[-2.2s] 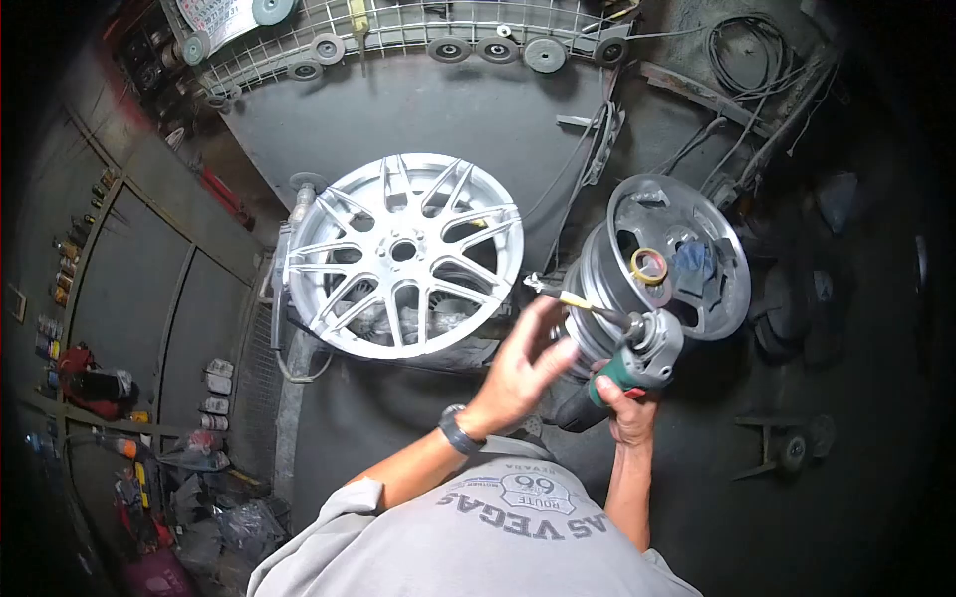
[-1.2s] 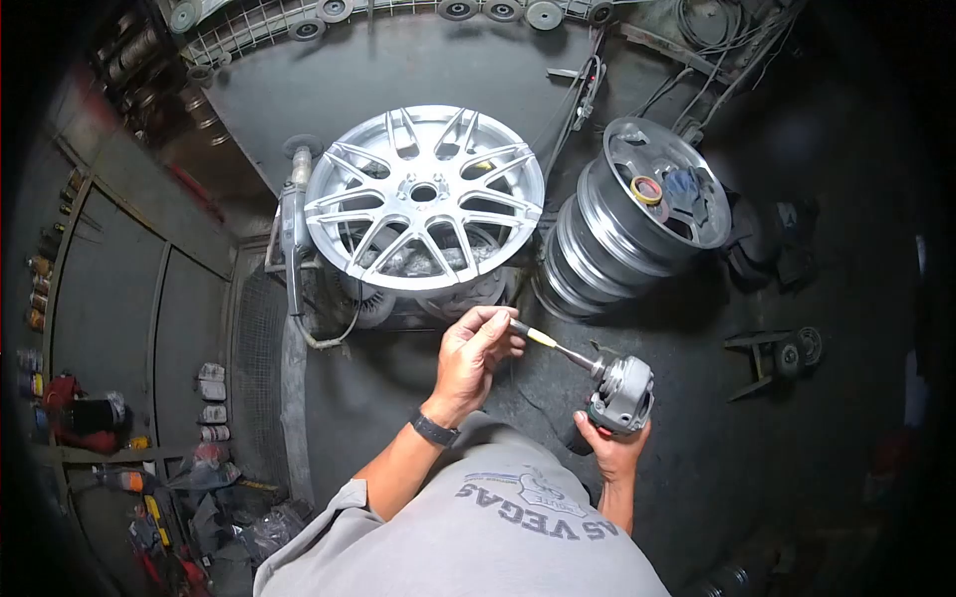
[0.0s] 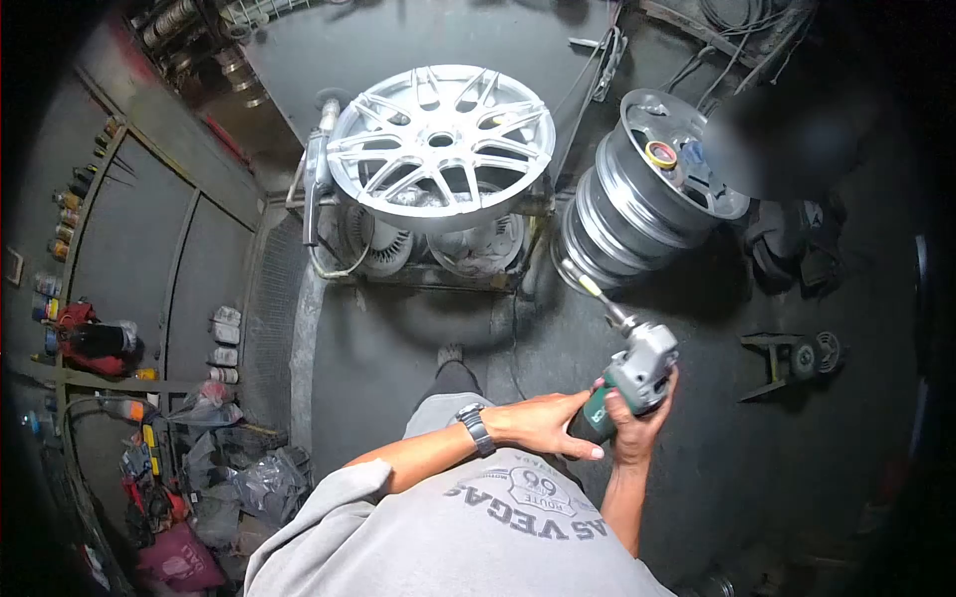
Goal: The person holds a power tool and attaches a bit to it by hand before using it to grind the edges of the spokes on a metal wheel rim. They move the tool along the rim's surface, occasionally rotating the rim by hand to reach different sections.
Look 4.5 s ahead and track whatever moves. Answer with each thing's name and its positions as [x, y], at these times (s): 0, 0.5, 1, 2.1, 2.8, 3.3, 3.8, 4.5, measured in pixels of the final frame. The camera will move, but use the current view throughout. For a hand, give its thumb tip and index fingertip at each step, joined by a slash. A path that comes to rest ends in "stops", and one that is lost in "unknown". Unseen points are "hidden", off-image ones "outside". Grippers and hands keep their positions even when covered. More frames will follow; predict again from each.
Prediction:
green and silver angle grinder with sanding bit: [627, 384] [580, 284] [508, 225] [482, 185] [465, 160] [470, 175] [474, 181] [479, 171]
left hand: [596, 455]/[597, 398] [532, 306]/[558, 289] [473, 217]/[517, 233] [443, 171]/[490, 186] [431, 154]/[486, 172] [437, 167]/[490, 186] [434, 166]/[490, 188] [437, 155]/[490, 173]
right hand: [608, 396]/[645, 353] [546, 290]/[597, 261] [470, 261]/[543, 220] [465, 197]/[530, 173] [446, 173]/[485, 138] [448, 189]/[498, 149] [424, 216]/[506, 174] [442, 201]/[522, 169]

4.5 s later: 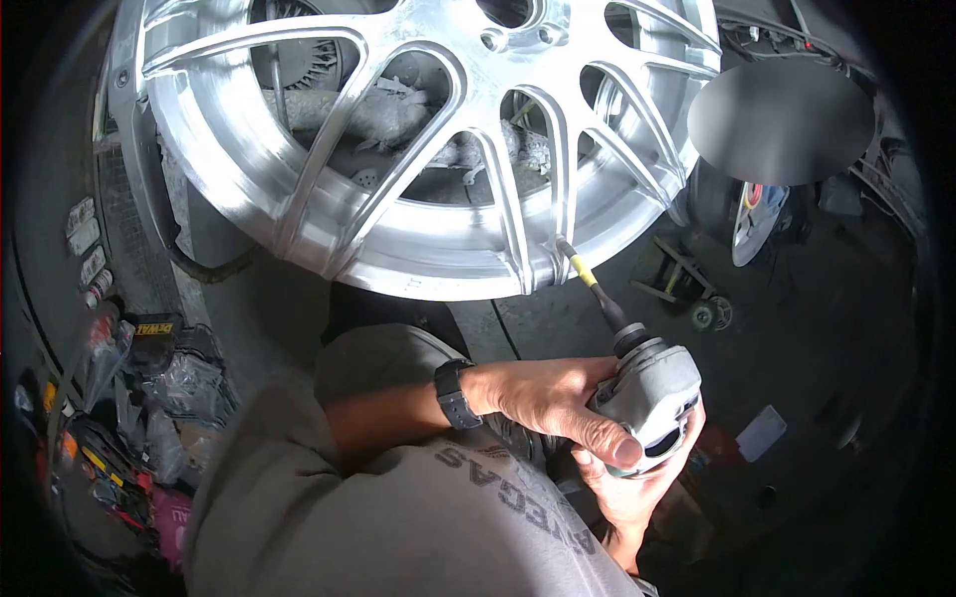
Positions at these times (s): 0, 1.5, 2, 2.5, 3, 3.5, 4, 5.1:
green and silver angle grinder with sanding bit: [645, 400] [671, 366] [663, 406] [657, 415] [661, 395] [653, 426] [648, 432] [667, 382]
left hand: [630, 454]/[654, 423] [661, 413]/[712, 359] [649, 462]/[698, 400] [644, 470]/[688, 407] [653, 444]/[696, 390] [633, 483]/[679, 419] [636, 491]/[673, 428] [660, 436]/[693, 384]
right hand: [570, 458]/[684, 383] [616, 435]/[724, 329] [609, 469]/[716, 372] [600, 475]/[706, 383] [607, 452]/[710, 358] [595, 482]/[700, 394] [593, 491]/[692, 405] [606, 447]/[712, 360]

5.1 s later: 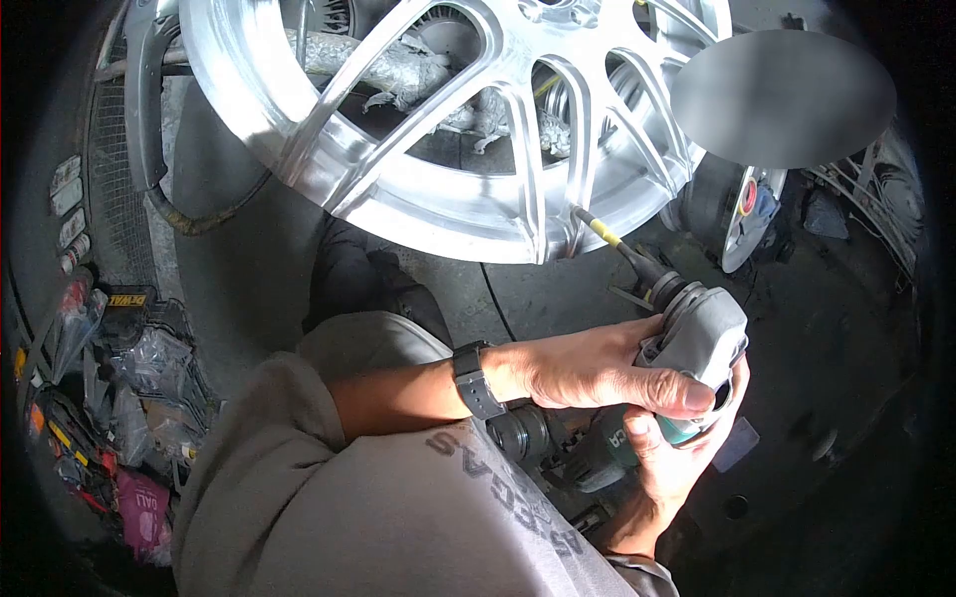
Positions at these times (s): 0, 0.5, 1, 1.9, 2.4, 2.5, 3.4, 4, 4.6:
green and silver angle grinder with sanding bit: [690, 355] [681, 394] [644, 420] [637, 402] [640, 382] [643, 374] [640, 370] [635, 368] [641, 429]
left hand: [702, 400]/[713, 360] [686, 447]/[696, 397] [654, 455]/[658, 417] [607, 499]/[614, 433] [607, 485]/[611, 431] [610, 482]/[616, 425] [619, 470]/[604, 429] [604, 472]/[607, 412] [677, 479]/[619, 478]
right hand: [628, 425]/[725, 341] [617, 454]/[711, 373] [599, 478]/[669, 396] [643, 461]/[682, 363] [671, 422]/[692, 324] [681, 417]/[698, 317] [680, 407]/[701, 307] [671, 418]/[694, 323] [633, 491]/[612, 415]

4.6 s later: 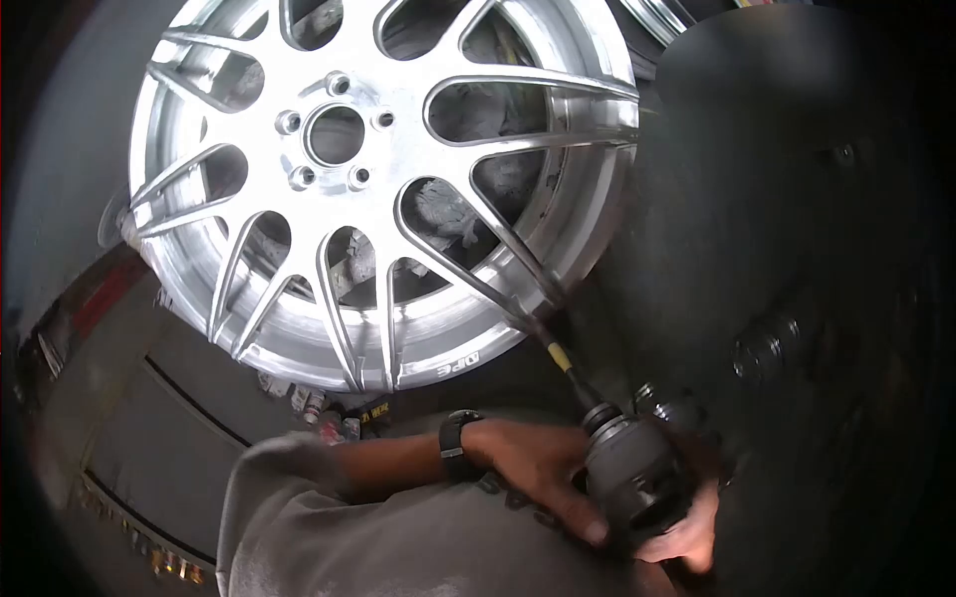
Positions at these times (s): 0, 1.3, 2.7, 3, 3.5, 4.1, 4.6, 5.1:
green and silver angle grinder with sanding bit: [630, 472] [574, 496] [606, 496] [592, 488] [587, 468] [544, 437] [584, 489] [608, 497]
left hand: [593, 542]/[626, 510] [496, 546]/[521, 534] [549, 537]/[566, 533] [528, 541]/[556, 530] [505, 516]/[559, 515] [454, 489]/[521, 486] [517, 538]/[545, 529] [552, 548]/[581, 536]
right hand: [579, 536]/[606, 458] [544, 530]/[646, 456] [568, 545]/[663, 482] [569, 532]/[668, 459] [560, 519]/[667, 435] [533, 483]/[639, 384] [550, 522]/[655, 437] [555, 535]/[654, 457]

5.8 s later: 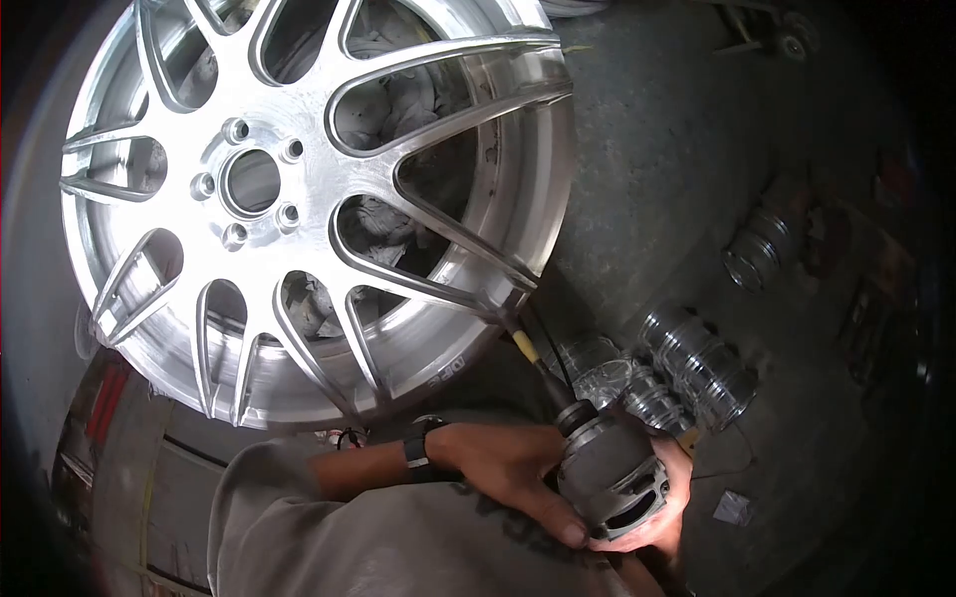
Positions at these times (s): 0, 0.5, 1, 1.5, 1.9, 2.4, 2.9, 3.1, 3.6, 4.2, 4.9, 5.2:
green and silver angle grinder with sanding bit: [609, 472] [656, 440] [645, 425] [622, 488] [686, 398] [696, 406] [703, 439] [698, 418] [681, 434] [696, 421] [515, 534] [500, 540]
left hand: [566, 541]/[582, 513] [647, 493]/[648, 461] [654, 467]/[657, 406] [639, 506]/[619, 451] [707, 423]/[671, 367] [707, 459]/[682, 388] [688, 470]/[687, 412] [676, 457]/[672, 399] [650, 460]/[651, 426] [652, 459]/[651, 419] [529, 545]/[503, 517] [515, 563]/[500, 534]
right hand: [573, 531]/[607, 419] [617, 482]/[667, 393] [627, 446]/[665, 398] [621, 498]/[643, 472] [668, 439]/[691, 365] [663, 424]/[686, 370] [707, 462]/[726, 409] [700, 446]/[718, 385] [650, 472]/[663, 426] [662, 439]/[680, 413] [540, 524]/[554, 523] [520, 534]/[523, 509]

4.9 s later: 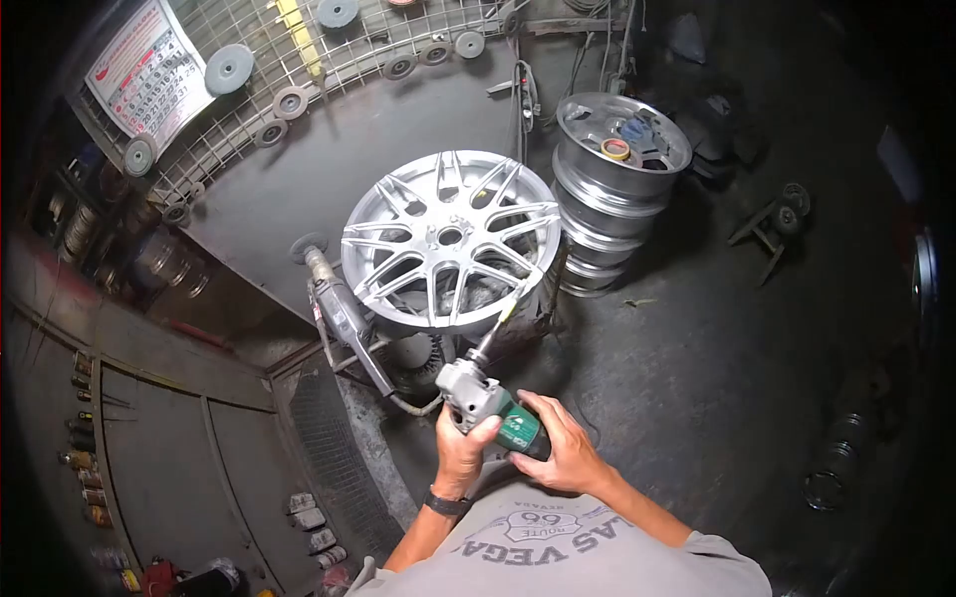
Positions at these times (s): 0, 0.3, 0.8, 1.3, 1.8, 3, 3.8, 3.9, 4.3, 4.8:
green and silver angle grinder with sanding bit: [487, 406] [469, 418] [491, 374] [584, 296] [608, 282] [590, 285] [606, 295] [606, 292] [606, 271] [610, 278]
left hand: [495, 419]/[485, 387] [470, 427]/[475, 396] [522, 387]/[485, 349] [611, 314]/[557, 264] [637, 299]/[585, 257] [620, 301]/[569, 261] [628, 318]/[585, 266] [630, 317]/[586, 266] [634, 294]/[589, 253] [637, 294]/[590, 256]
right hand: [516, 456]/[528, 393] [487, 486]/[505, 443] [534, 451]/[542, 406] [703, 281]/[696, 261] [709, 245]/[699, 238] [685, 251]/[682, 250] [707, 265]/[706, 269] [710, 272]/[707, 271] [714, 266]/[718, 256] [702, 273]/[705, 269]

